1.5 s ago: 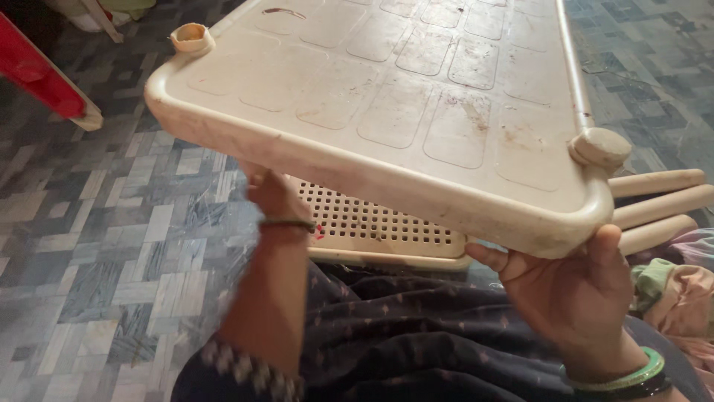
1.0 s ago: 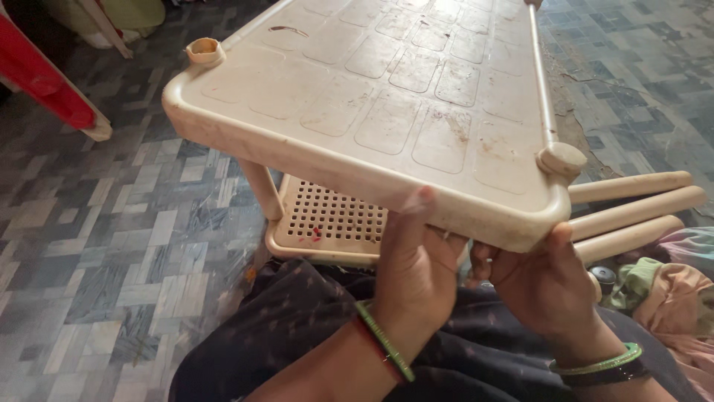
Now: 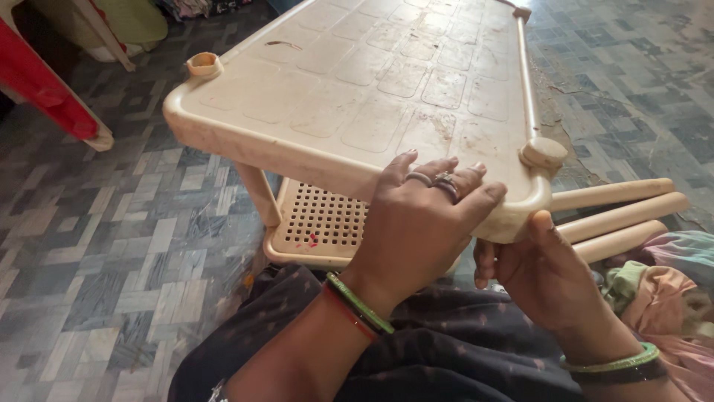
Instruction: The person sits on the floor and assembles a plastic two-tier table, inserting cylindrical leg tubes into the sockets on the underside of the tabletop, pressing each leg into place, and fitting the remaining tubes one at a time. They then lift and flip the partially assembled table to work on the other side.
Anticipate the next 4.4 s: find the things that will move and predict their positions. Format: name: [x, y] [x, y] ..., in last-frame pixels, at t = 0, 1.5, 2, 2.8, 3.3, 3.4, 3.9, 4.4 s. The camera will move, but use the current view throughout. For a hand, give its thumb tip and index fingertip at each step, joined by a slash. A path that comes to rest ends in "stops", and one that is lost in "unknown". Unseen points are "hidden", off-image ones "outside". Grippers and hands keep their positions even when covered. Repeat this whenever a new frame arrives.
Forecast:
beige plastic two-tier table: [388, 78] [383, 61] [379, 61] [385, 64] [371, 55] [369, 50] [365, 46] [368, 51]
beige plastic leg tube: [598, 248] [598, 248] [502, 261] [496, 267] [503, 217] [511, 210] [513, 193] [426, 262]
left hand: [476, 206]/[496, 186] [450, 214]/[466, 187] [451, 212]/[466, 186] [447, 215]/[466, 195] [428, 199]/[448, 169] [429, 193]/[446, 162] [430, 189]/[432, 152] [418, 194]/[438, 168]
right hand: [550, 209]/[486, 215] [444, 234]/[430, 206] [450, 252]/[446, 237] [504, 234]/[501, 236] [509, 213]/[521, 191] [511, 209]/[527, 186] [491, 204]/[513, 178] [433, 267]/[414, 253]

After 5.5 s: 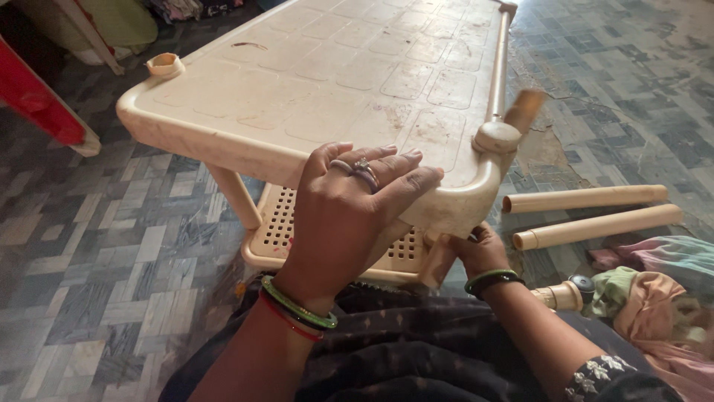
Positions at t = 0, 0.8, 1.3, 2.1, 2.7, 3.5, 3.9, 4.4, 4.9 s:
beige plastic two-tier table: [364, 65] [366, 56] [377, 24] [389, 25] [374, 20] [367, 13] [370, 10] [364, 12] [364, 8]
beige plastic leg tube: [474, 207] [499, 180] [474, 188] [454, 184] [447, 179] [448, 181] [452, 185] [445, 183] [436, 176]
left hand: [417, 203]/[432, 173] [423, 191]/[432, 162] [408, 148]/[425, 110] [419, 123]/[418, 96] [389, 104]/[399, 95] [402, 118]/[425, 102] [411, 133]/[435, 117] [400, 131]/[423, 105] [447, 202]/[429, 169]
right hand: [445, 236]/[460, 212] [434, 221]/[445, 196] [436, 233]/[451, 208] [431, 230]/[450, 191] [427, 230]/[445, 186] [430, 225]/[450, 196] [432, 225]/[454, 196] [426, 224]/[450, 200] [415, 223]/[435, 196]

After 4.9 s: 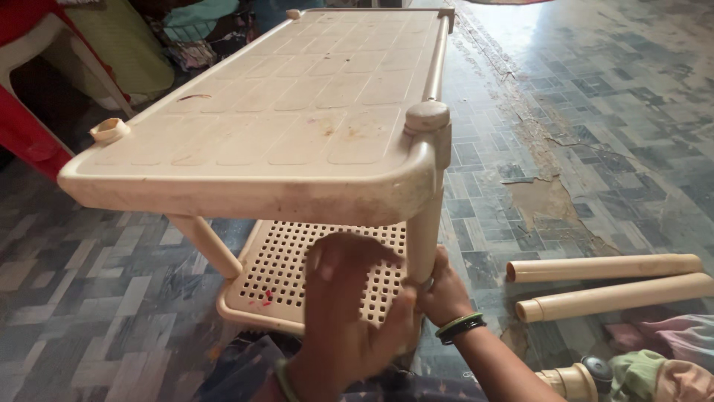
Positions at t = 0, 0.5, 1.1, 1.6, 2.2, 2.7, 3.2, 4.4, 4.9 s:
beige plastic two-tier table: [315, 85] [323, 77] [328, 79] [327, 76] [306, 82] [310, 85] [324, 77] [325, 86] [318, 96]
beige plastic leg tube: [424, 229] [430, 233] [430, 245] [434, 254] [416, 274] stops
left hand: [411, 276]/[389, 241] [463, 189]/[442, 186] [461, 204]/[454, 196] [448, 217]/[435, 188] [309, 188]/[340, 156] [341, 201]/[348, 167] [356, 208]/[372, 187] [373, 220]/[370, 219] [363, 227]/[362, 194]
right hand: [405, 276]/[427, 247] [411, 262]/[427, 226] [428, 241]/[420, 206] [416, 225]/[452, 167] [435, 179]/[443, 104] [424, 167]/[423, 145] [447, 170]/[450, 146] [398, 135]/[428, 77] [453, 145]/[422, 147]

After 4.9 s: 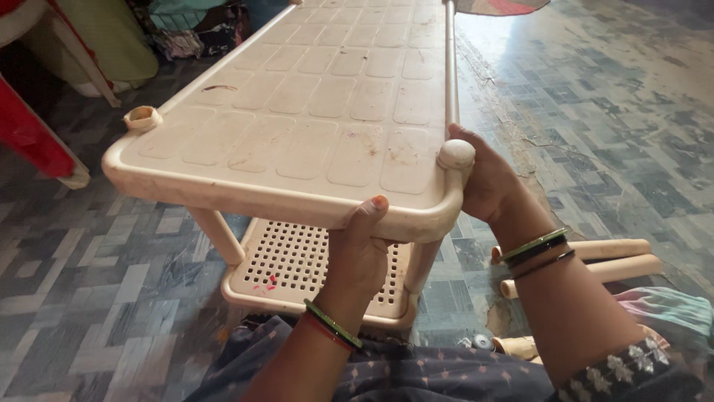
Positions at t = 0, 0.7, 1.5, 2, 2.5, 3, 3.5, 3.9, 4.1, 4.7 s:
beige plastic two-tier table: [340, 78] [378, 81] [366, 80] [360, 91] [350, 121] [352, 77] [342, 98] [337, 88] stops
beige plastic leg tube: [425, 252] [374, 254] [365, 231] [364, 228] [348, 202] [317, 229] [249, 275] [248, 262] [240, 252] [251, 259]
left hand: [380, 200]/[375, 173] [276, 171]/[295, 157] [381, 267]/[366, 252] [374, 278]/[358, 265] [362, 268]/[346, 254] [332, 285]/[327, 268] [279, 328]/[283, 305] [298, 314]/[277, 301] [311, 276]/[296, 256] [308, 304]/[293, 304]
right hand: [456, 132]/[426, 134] [412, 157]/[378, 163] [387, 322]/[385, 307] [381, 331]/[381, 311] [409, 336]/[408, 334] [417, 332]/[406, 332] [404, 329]/[396, 324] [406, 240]/[398, 232] [418, 206]/[412, 197] [376, 299]/[370, 292]

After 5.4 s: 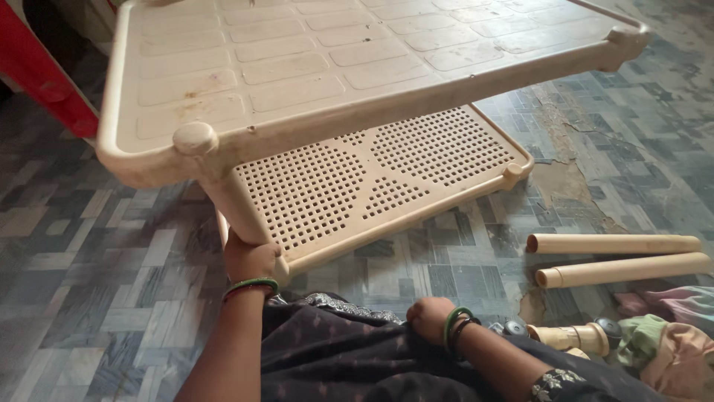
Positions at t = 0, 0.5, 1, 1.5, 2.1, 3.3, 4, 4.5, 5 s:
beige plastic two-tier table: [351, 47] [350, 63] [340, 59] [324, 61] [300, 85] [294, 87] [269, 104] stops
beige plastic leg tube: [240, 212] [244, 230] [231, 239] [206, 248] [108, 244] [103, 240] [107, 233] [131, 237] [132, 240]
left hand: [278, 244]/[252, 218] [331, 223]/[329, 220] [371, 112]/[369, 112] [337, 124]/[351, 127] [215, 168]/[233, 171] [444, 184]/[450, 180] [389, 225]/[397, 220] [456, 268]/[455, 258] [454, 278]/[453, 276]
right hand: [415, 321]/[408, 326] [434, 244]/[428, 238] [482, 143]/[475, 126] [486, 133]/[481, 118] [477, 186]/[470, 182] [549, 199]/[534, 180] [512, 244]/[521, 232] [509, 245]/[511, 236] [529, 244]/[527, 244]

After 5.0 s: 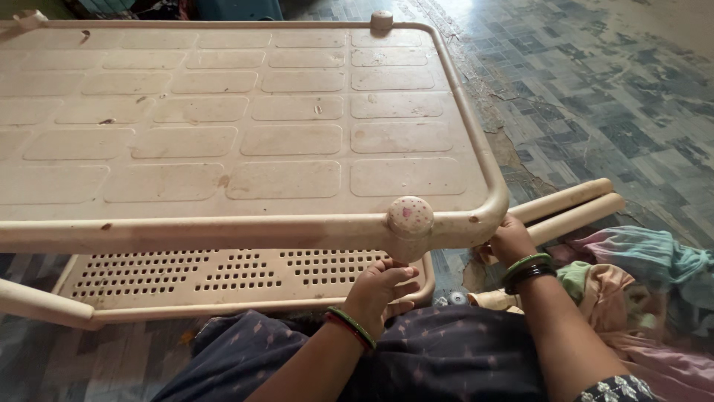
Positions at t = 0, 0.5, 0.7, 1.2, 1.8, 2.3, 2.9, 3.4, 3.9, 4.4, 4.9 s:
beige plastic two-tier table: [178, 116] [178, 115] [184, 116] [174, 119] [180, 118] [180, 118] [180, 118] [172, 108] [150, 82] [150, 89] [147, 80]
beige plastic leg tube: [556, 226] [554, 225] [558, 225] [510, 251] [496, 245] [428, 254] [396, 255] [409, 249] [430, 238] [434, 247] [419, 248]
left hand: [409, 269]/[409, 266] [415, 270]/[413, 265] [412, 272]/[407, 268] [401, 273]/[396, 268] [396, 279]/[394, 270] [402, 273]/[381, 242] [407, 275]/[385, 238] [363, 218]/[372, 219] [334, 182]/[363, 174] [350, 187]/[378, 175] [335, 179]/[381, 169]
right hand: [476, 221]/[474, 221] [487, 261]/[495, 236] [480, 261]/[483, 238] [470, 277]/[466, 260] [455, 266]/[449, 259] [404, 270]/[401, 258] [404, 271]/[412, 232] [396, 277]/[405, 234] [401, 263]/[411, 231] [404, 264]/[414, 243] [393, 252]/[408, 232]

